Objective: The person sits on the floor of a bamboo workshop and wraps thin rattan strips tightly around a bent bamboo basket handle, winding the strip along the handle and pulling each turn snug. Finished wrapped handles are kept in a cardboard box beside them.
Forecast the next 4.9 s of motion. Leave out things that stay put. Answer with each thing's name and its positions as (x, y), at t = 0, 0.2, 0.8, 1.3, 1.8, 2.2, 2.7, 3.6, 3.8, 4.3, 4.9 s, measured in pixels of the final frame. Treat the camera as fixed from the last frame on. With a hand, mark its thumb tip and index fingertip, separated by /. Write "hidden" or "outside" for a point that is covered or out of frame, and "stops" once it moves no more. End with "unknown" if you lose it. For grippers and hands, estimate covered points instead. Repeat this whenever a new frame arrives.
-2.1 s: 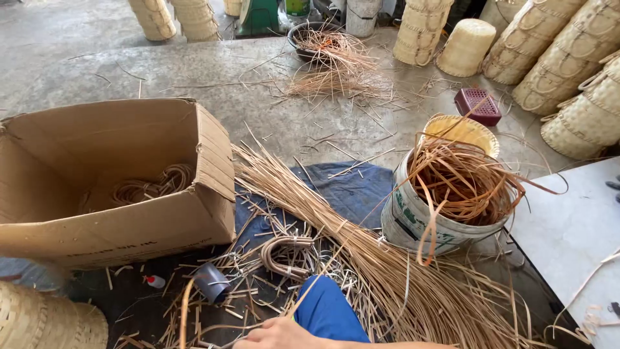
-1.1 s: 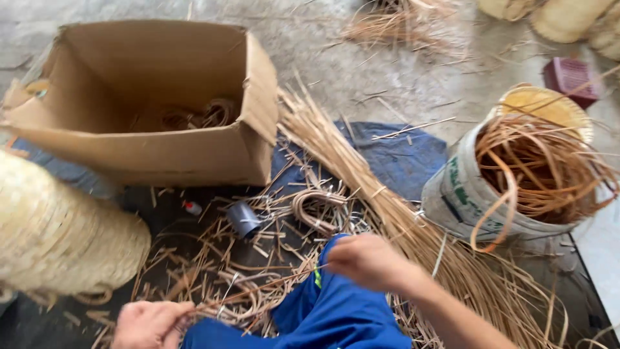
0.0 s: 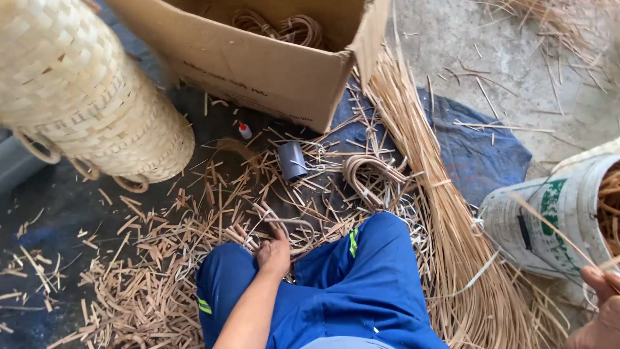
thin orange rattan strip: (562, 236) (451, 200) (413, 293) (410, 304) (405, 306) (413, 303) (405, 266) (399, 275) (388, 292) (383, 323) (473, 304)
U-shaped bamboo handle: hidden hidden (330, 237) (332, 244) (317, 266) (352, 245) (339, 265) (362, 314) (371, 316) (372, 322) (379, 324)
tied bundle of bent bamboo handles: (281, 226) (281, 223) (318, 229) (321, 231) (306, 231) (307, 202) stops
left hand: (284, 252)/(276, 228) (285, 244)/(279, 230) (309, 272)/(309, 258) (328, 274)/(323, 259) (316, 250)/(315, 249) (311, 251)/(298, 229) (344, 305)/(347, 276) (360, 317)/(366, 307) (364, 323)/(366, 309) (367, 336)/(369, 316) (371, 338)/(373, 323)
right hand: (614, 309)/(599, 286) (543, 263)/(552, 258) (329, 269)/(325, 252) (337, 267)/(339, 260) (335, 307)/(333, 304) (344, 289)/(345, 280) (387, 266)/(379, 267) (412, 289)/(413, 278) (413, 302)/(405, 294) (398, 328)/(397, 321) (402, 336)/(399, 327)

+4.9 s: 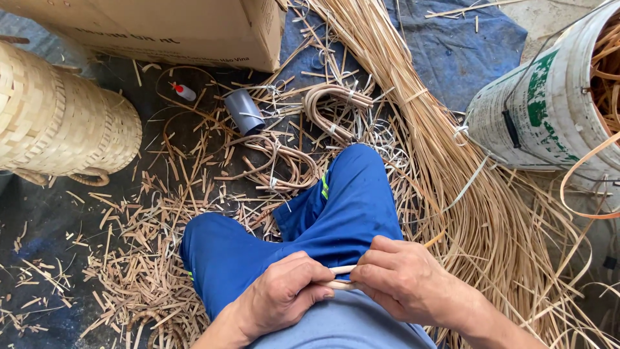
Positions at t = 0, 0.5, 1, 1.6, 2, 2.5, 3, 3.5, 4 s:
thin orange rattan strip: (433, 240) (371, 263) (350, 240) (334, 245) (343, 242) (333, 244) (396, 223) (363, 235) (365, 234)
U-shaped bamboo handle: (335, 280) (337, 265) (344, 240) (336, 231) (333, 234) (333, 233) (334, 240) (351, 253) (356, 254)
left hand: (331, 295)/(328, 281) (329, 287)/(325, 276) (333, 252)/(330, 245) (327, 238)/(328, 236) (328, 236)/(329, 233) (329, 233)/(329, 233) (335, 240)/(336, 240) (339, 260)/(342, 252) (340, 264)/(350, 255)
right hand: (360, 288)/(354, 280) (401, 256)/(394, 250) (360, 254)/(356, 243) (338, 260)/(333, 270) (357, 256)/(347, 242) (353, 275)/(333, 259) (346, 264)/(342, 251) (334, 236)/(345, 247) (341, 249)/(350, 253)

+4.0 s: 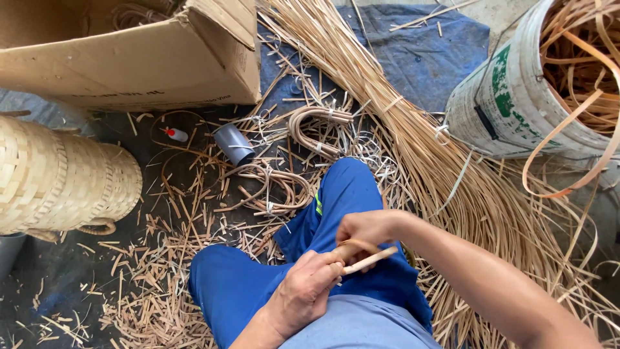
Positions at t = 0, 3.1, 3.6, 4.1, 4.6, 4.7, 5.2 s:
thin orange rattan strip: (358, 245) hidden (306, 167) (321, 161) (358, 236) (377, 258) (350, 261)
U-shaped bamboo handle: (349, 266) hidden (264, 216) (303, 234) (297, 222) (335, 243) (352, 247)
right hand: (339, 262)/(349, 265) (199, 159)/(201, 152) (298, 240)/(292, 201) (290, 264)/(275, 237) (451, 263)/(447, 254) (436, 286)/(430, 260) (354, 273)/(358, 286)

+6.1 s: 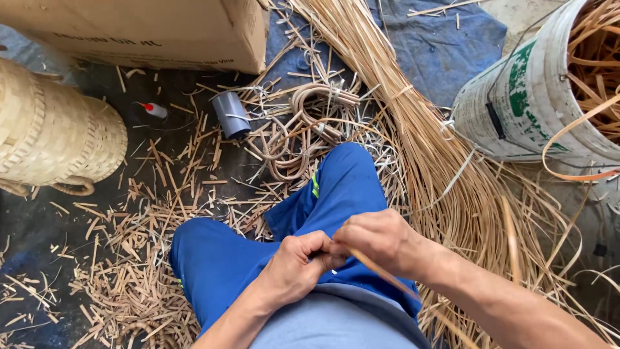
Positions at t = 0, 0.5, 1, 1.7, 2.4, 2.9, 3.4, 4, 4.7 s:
thin orange rattan strip: (378, 270) (416, 225) (385, 213) (338, 244) (338, 209) (346, 215) (340, 232) (343, 225) (340, 244)
U-shaped bamboo handle: (331, 252) (350, 252) (353, 243) (340, 235) (355, 253) (356, 244) (345, 242) (341, 241) (354, 248)
left hand: (341, 256)/(336, 259) (338, 256)/(332, 254) (336, 248)/(340, 240) (329, 239)/(331, 239) (343, 256)/(338, 247) (338, 245)/(343, 238) (331, 238)/(336, 236) (336, 240)/(338, 240) (342, 256)/(343, 246)
right hand: (340, 248)/(342, 240) (334, 231)/(348, 235) (398, 193)/(396, 196) (346, 272)/(340, 257) (343, 233)/(351, 243) (387, 232)/(396, 206) (576, 215)/(580, 215) (348, 266)/(344, 258) (341, 232)/(351, 244)

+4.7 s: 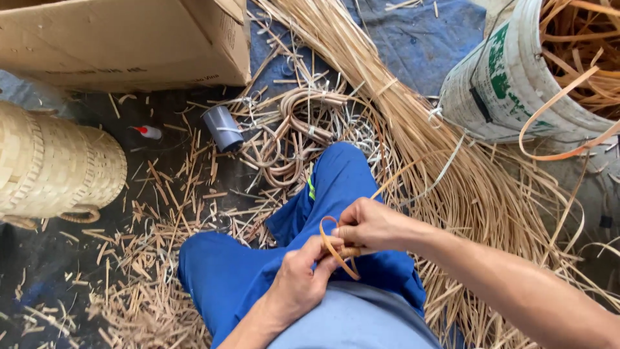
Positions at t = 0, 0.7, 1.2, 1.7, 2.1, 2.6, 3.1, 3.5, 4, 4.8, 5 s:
thin orange rattan strip: (334, 250) (342, 245) (355, 250) (350, 245) (330, 266) (329, 273) (284, 303) (342, 247) (315, 189) (331, 205) (334, 211)
U-shaped bamboo handle: (347, 253) (345, 247) (343, 249) (347, 249) (344, 257) (362, 253) (349, 245) (349, 253) (333, 242) (349, 260) (344, 258)
left hand: (336, 262)/(336, 251) (329, 250)/(335, 242) (331, 250)/(334, 245) (337, 256)/(340, 254) (343, 262)/(343, 267) (345, 257)/(351, 243) (332, 246)/(335, 235) (332, 256)/(337, 248) (326, 257)/(328, 249) (339, 275)/(340, 267) (336, 269)/(337, 262)
right hand: (334, 238)/(346, 248) (370, 262)/(369, 251) (482, 209)/(488, 181) (347, 290)/(339, 275) (337, 253)/(346, 244) (340, 229)/(358, 245) (352, 310)/(355, 268) (476, 181)/(480, 186) (345, 265)/(330, 236) (347, 290)/(331, 276) (367, 293)/(365, 286)

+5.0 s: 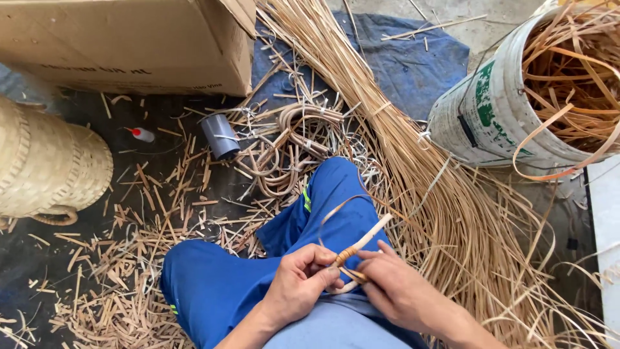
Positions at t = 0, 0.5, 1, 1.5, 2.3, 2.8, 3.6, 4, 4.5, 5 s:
thin orange rattan strip: (334, 213) (398, 281) (345, 252) (359, 255) (409, 235) (375, 282) (391, 269) (396, 256) (383, 250) (389, 240)
U-shaped bamboo handle: (343, 260) (342, 261) (343, 255) (356, 255) (372, 268) (351, 254) (366, 269) (371, 264) (360, 256) (354, 258)
left hand: (334, 270)/(336, 263) (334, 267)/(336, 260) (336, 263)/(336, 258) (348, 263)/(347, 261) (361, 273)/(365, 262) (341, 257)/(345, 250) (363, 276)/(364, 273) (360, 266)/(365, 254) (351, 259)/(356, 251) (341, 262)/(346, 254)
right hand: (365, 294)/(363, 287) (517, 319)/(513, 292) (376, 290)/(355, 266) (365, 296)/(359, 283) (357, 251)/(362, 261) (468, 233)/(477, 239) (363, 256)/(366, 253) (360, 242)/(366, 256) (453, 283)/(451, 264) (494, 237)/(482, 239)

